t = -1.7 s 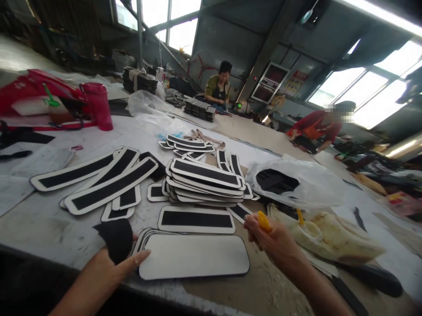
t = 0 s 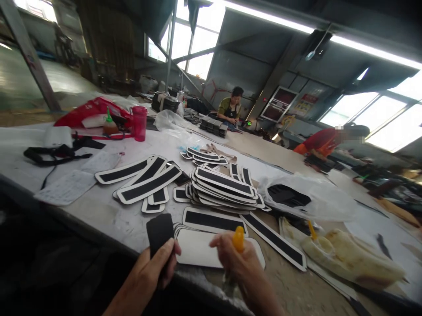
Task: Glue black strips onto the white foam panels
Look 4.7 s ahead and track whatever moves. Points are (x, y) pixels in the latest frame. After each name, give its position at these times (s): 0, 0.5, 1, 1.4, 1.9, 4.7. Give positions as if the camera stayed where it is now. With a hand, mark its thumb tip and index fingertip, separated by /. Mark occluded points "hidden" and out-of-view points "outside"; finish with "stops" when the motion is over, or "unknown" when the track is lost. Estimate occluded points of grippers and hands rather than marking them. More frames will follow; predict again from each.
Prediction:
yellow-handled glue brush: (235, 255) (202, 267) (257, 240) (198, 230) (197, 232) (283, 256)
bunch of black strips: (160, 237) (163, 255) (159, 240) (156, 231) (160, 227) (173, 229)
black strip: hidden (183, 249) (255, 265) (216, 257) (215, 257) (224, 252)
left hand: (173, 238)/(178, 253) (183, 266)/(185, 289) unknown
right hand: (222, 235)/(216, 248) (188, 245)/(195, 255) (234, 237)/(242, 249) (193, 235)/(195, 238) (194, 235)/(195, 237) (262, 249)/(275, 262)

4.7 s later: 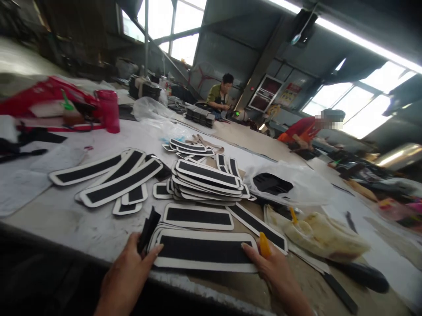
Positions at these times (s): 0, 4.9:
yellow-handled glue brush: (265, 248) (327, 220)
white foam panel: (204, 251) (207, 175)
black strip: (204, 251) (207, 175)
right hand: (245, 243)/(257, 255) (319, 215)/(318, 217)

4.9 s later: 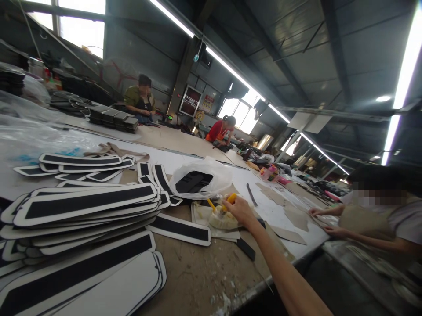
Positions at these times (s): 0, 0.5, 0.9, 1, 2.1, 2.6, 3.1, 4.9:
yellow-handled glue brush: (228, 203) (238, 205) (217, 240) (191, 259) (139, 285) (162, 280) (170, 280) outside
white foam panel: (109, 291) (109, 291) hidden hidden outside outside outside outside
right hand: (223, 201)/(224, 202) (235, 199)/(233, 204) (215, 229)/(216, 231) (191, 247)/(194, 247) (134, 277)/(141, 277) (157, 275)/(159, 277) (167, 272)/(175, 260) outside

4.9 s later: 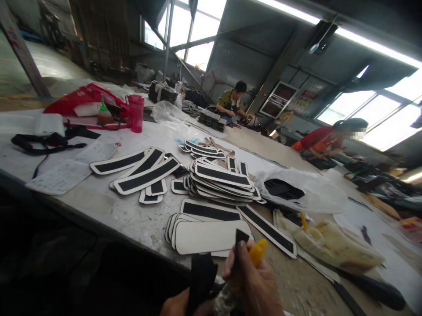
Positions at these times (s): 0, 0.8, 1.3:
yellow-handled glue brush: (247, 266) (191, 223) (189, 223)
bunch of black strips: hidden (150, 228) (176, 268)
black strip: (239, 256) (210, 246) (211, 247)
right hand: (242, 244)/(237, 257) (186, 230)/(192, 233) (187, 231)/(191, 233)

